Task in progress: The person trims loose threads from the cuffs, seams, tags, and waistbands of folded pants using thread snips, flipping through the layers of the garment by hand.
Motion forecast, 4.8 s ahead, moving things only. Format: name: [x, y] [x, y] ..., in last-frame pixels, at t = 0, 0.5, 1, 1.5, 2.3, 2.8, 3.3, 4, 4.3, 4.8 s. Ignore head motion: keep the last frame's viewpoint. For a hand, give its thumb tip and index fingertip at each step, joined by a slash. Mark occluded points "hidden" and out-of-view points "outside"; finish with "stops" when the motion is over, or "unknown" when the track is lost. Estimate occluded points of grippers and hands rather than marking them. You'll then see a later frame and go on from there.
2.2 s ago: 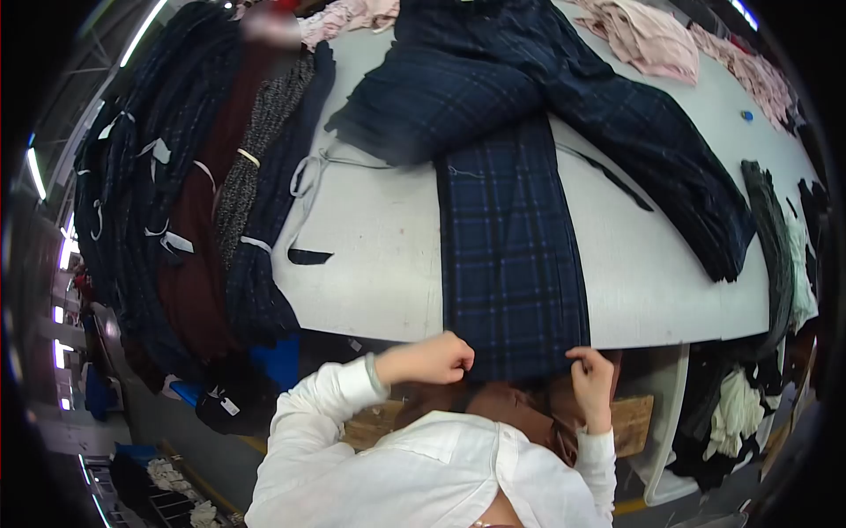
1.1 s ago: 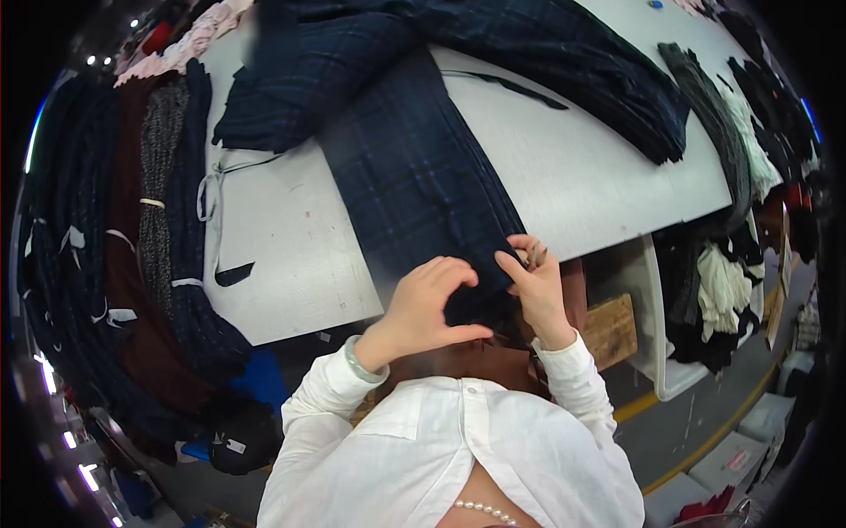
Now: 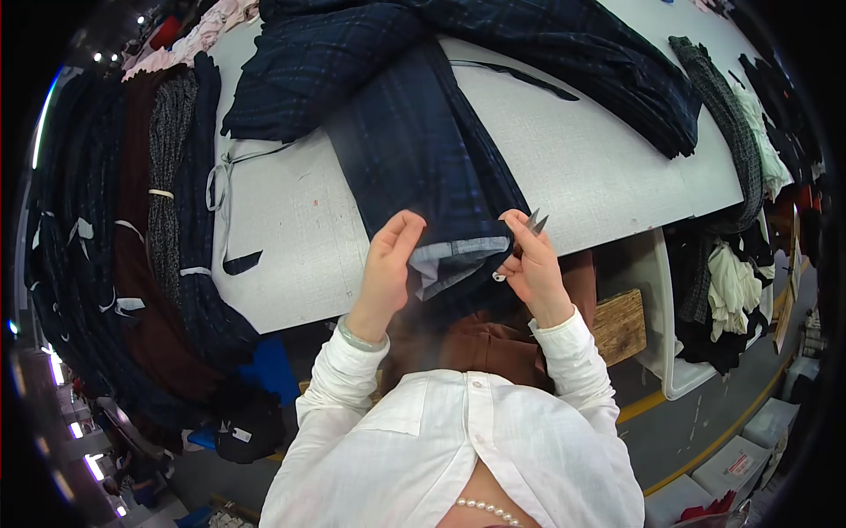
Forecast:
metal thread snips: [533, 226] [538, 266] [537, 274] [562, 272] [513, 262] [505, 253] [541, 238] [546, 304] [548, 267] [524, 277]
navy plaid pants: [412, 145] [391, 136] [396, 136] [395, 129] [382, 130] [375, 125] [395, 121] [422, 130] [416, 129] [392, 130]
left hand: [420, 221]/[425, 228] [380, 310]/[379, 302] [372, 155]/[365, 155] [363, 343]/[355, 339] [271, 188]/[269, 192] [266, 108]/[266, 113] [404, 272]/[396, 272] [491, 285]/[492, 272] [476, 267]/[473, 257] [357, 288]/[353, 274]
right hand: [510, 215]/[508, 222] [528, 261]/[519, 246] [514, 263]/[508, 253] [540, 255]/[535, 249] [487, 255]/[481, 250] [476, 243]/[472, 238] [536, 210]/[514, 214] [503, 291]/[507, 258] [513, 263]/[503, 248] [505, 272]/[507, 255]

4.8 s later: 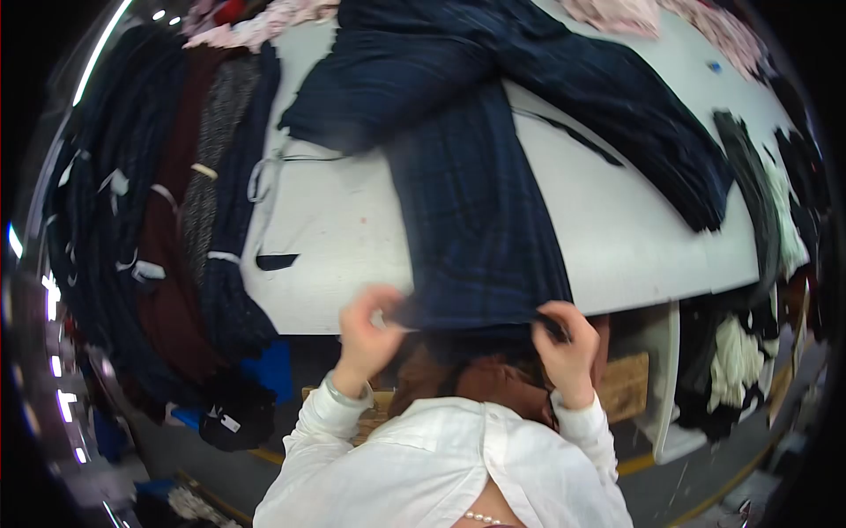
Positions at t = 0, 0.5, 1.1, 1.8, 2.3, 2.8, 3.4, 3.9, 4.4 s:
metal thread snips: [555, 330] [584, 345] [562, 325] [556, 345] [555, 303] [574, 306] [574, 332] [557, 320] [546, 345]
navy plaid pants: [463, 172] [450, 168] [470, 178] [486, 191] [476, 187] [452, 188] [448, 165] [461, 175] [476, 193]
left hand: [400, 313]/[400, 300] [339, 127]/[340, 135] [470, 367]/[465, 352] [511, 340]/[512, 332] [456, 299]/[455, 292] [419, 310]/[422, 304] [336, 123]/[336, 133] [471, 385]/[464, 364] [517, 331]/[512, 325]
right hand: [538, 323]/[544, 307] [566, 329]/[564, 319] [535, 321]/[537, 322] [520, 339]/[525, 325] [540, 292]/[535, 296] [548, 302]/[552, 299] [561, 316]/[555, 311] [530, 313]/[529, 317] [534, 340]/[536, 326]

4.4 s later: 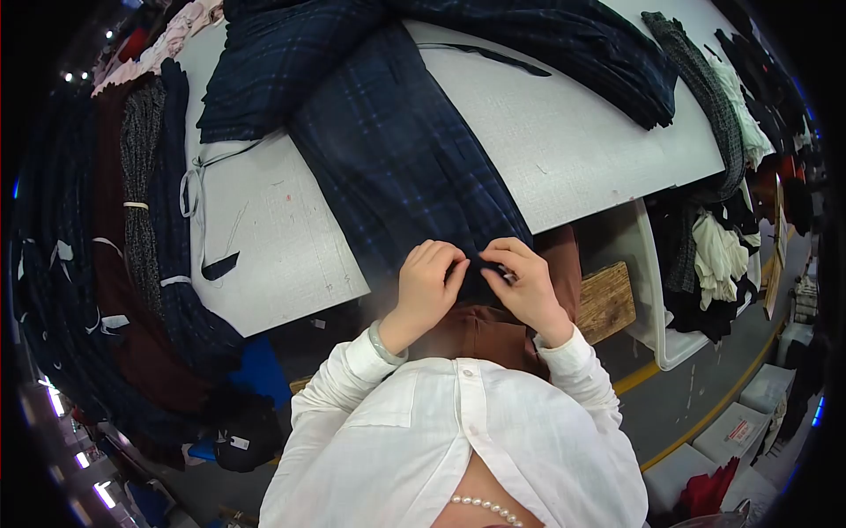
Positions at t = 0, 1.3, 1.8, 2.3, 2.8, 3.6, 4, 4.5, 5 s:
metal thread snips: [504, 273] [497, 234] [516, 254] [518, 248] [513, 239] [500, 245] [573, 246] [523, 237] [576, 232]
navy plaid pants: [383, 132] [368, 131] [345, 123] [349, 118] [373, 131] [350, 117] [374, 123] [377, 137] [370, 163]
left hand: [467, 265]/[460, 261] [409, 254]/[400, 261] [398, 329]/[397, 317] [255, 84]/[255, 87] [415, 297]/[406, 278] [480, 303]/[478, 299] [247, 110]/[252, 114] [394, 293]/[406, 284] [354, 264]/[346, 255]
right hand: [489, 271]/[486, 256] [472, 229]/[463, 227] [515, 248]/[493, 233] [487, 238]/[480, 230] [480, 231]/[484, 242] [476, 238]/[477, 243] [555, 229]/[558, 243] [492, 236]/[497, 236] [545, 217]/[545, 222]

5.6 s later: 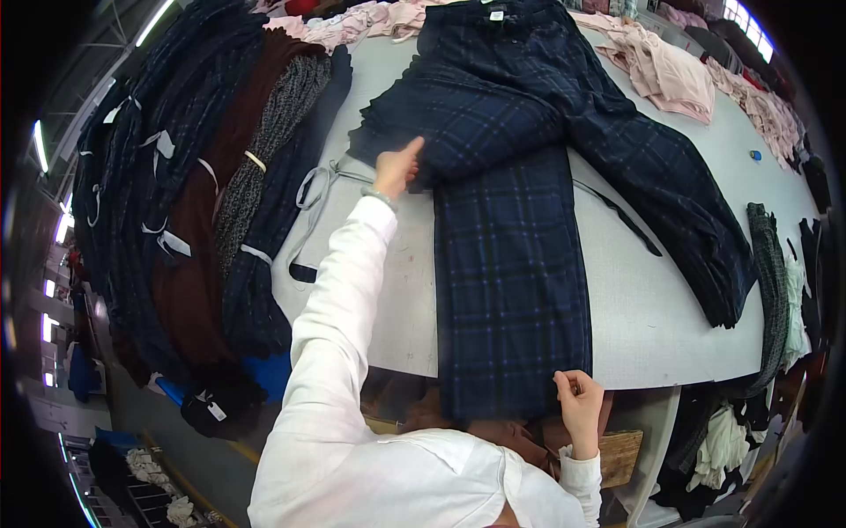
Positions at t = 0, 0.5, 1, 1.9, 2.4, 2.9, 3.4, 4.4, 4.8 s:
metal thread snips: [575, 387] [594, 392] [595, 400] [595, 418] [613, 420] [602, 415] [623, 403] [635, 406] [616, 399]
navy plaid pants: [506, 224] [516, 238] [553, 271] [569, 292] [568, 293] [564, 283] [543, 267] [594, 286] [600, 290]
left hand: [419, 145]/[416, 154] [469, 358]/[458, 353] [571, 417]/[586, 360] [559, 401]/[555, 388] [514, 396]/[516, 360] [531, 396]/[528, 373] [518, 378]/[520, 352] [605, 414]/[618, 396] [597, 399]/[609, 394]
right hand: [558, 374]/[558, 381] [610, 364]/[580, 361] [577, 390]/[567, 392] [569, 413]/[579, 389] [593, 402]/[600, 398] [575, 399]/[579, 390] [620, 386]/[613, 388] [632, 402]/[625, 397] [614, 400]/[616, 402]

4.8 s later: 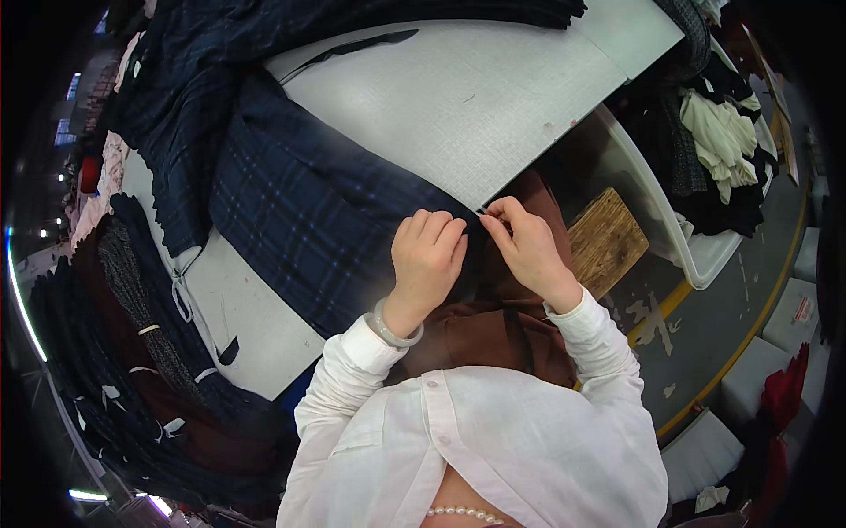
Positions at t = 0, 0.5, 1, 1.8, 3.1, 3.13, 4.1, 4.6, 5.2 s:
metal thread snips: [488, 214] [506, 212] [361, 260] [380, 215] [372, 227] [375, 225] [406, 236] [400, 234] [392, 297]
navy plaid pants: [297, 172] [290, 175] [228, 205] [225, 217] [237, 225] [237, 224] [236, 199] [243, 210] [229, 230]
left hand: [461, 236]/[462, 224] [467, 253]/[468, 236] [222, 266]/[226, 261] [311, 341]/[292, 334] [247, 344]/[253, 337] [249, 341]/[255, 333] [178, 199]/[185, 202] [371, 380]/[355, 374] [355, 317]/[346, 316]
right hand: [484, 218]/[495, 216] [488, 200]/[494, 202] [346, 260]/[349, 255] [364, 189]/[351, 214] [358, 230]/[365, 246] [360, 228]/[365, 243] [379, 230]/[374, 231] [373, 255]/[377, 248] [362, 302]/[352, 293]

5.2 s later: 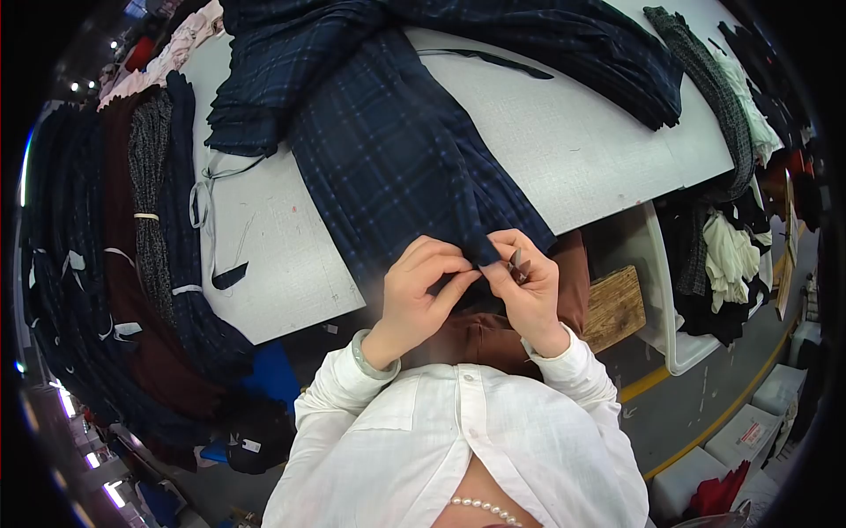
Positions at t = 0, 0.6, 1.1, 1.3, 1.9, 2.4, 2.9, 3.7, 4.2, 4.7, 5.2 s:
metal thread snips: [517, 267] [534, 216] [561, 249] [543, 261] [522, 219] [534, 236] [516, 276] [534, 260] [554, 236] [550, 252] [551, 258]
navy plaid pants: [383, 139] [377, 141] [352, 140] [354, 128] [351, 123] [383, 139] [391, 139] [393, 145] [391, 143] [390, 150] [405, 148]
left hand: [466, 274]/[464, 269] [362, 273]/[359, 268] [390, 319]/[387, 318] [373, 306]/[375, 298] [310, 133]/[299, 150] [447, 305]/[431, 283] [456, 275]/[453, 271] [460, 268]/[462, 264] [372, 295]/[375, 286] [419, 312]/[412, 283] [491, 259]/[484, 259]
right hand: [484, 263]/[480, 251] [519, 210]/[523, 230] [539, 249]/[541, 236] [535, 254]/[520, 245] [504, 214]/[486, 221] [506, 238]/[509, 239] [487, 267]/[486, 265] [496, 263]/[495, 249] [539, 230]/[533, 235] [526, 256]/[527, 256] [534, 257]/[535, 238]

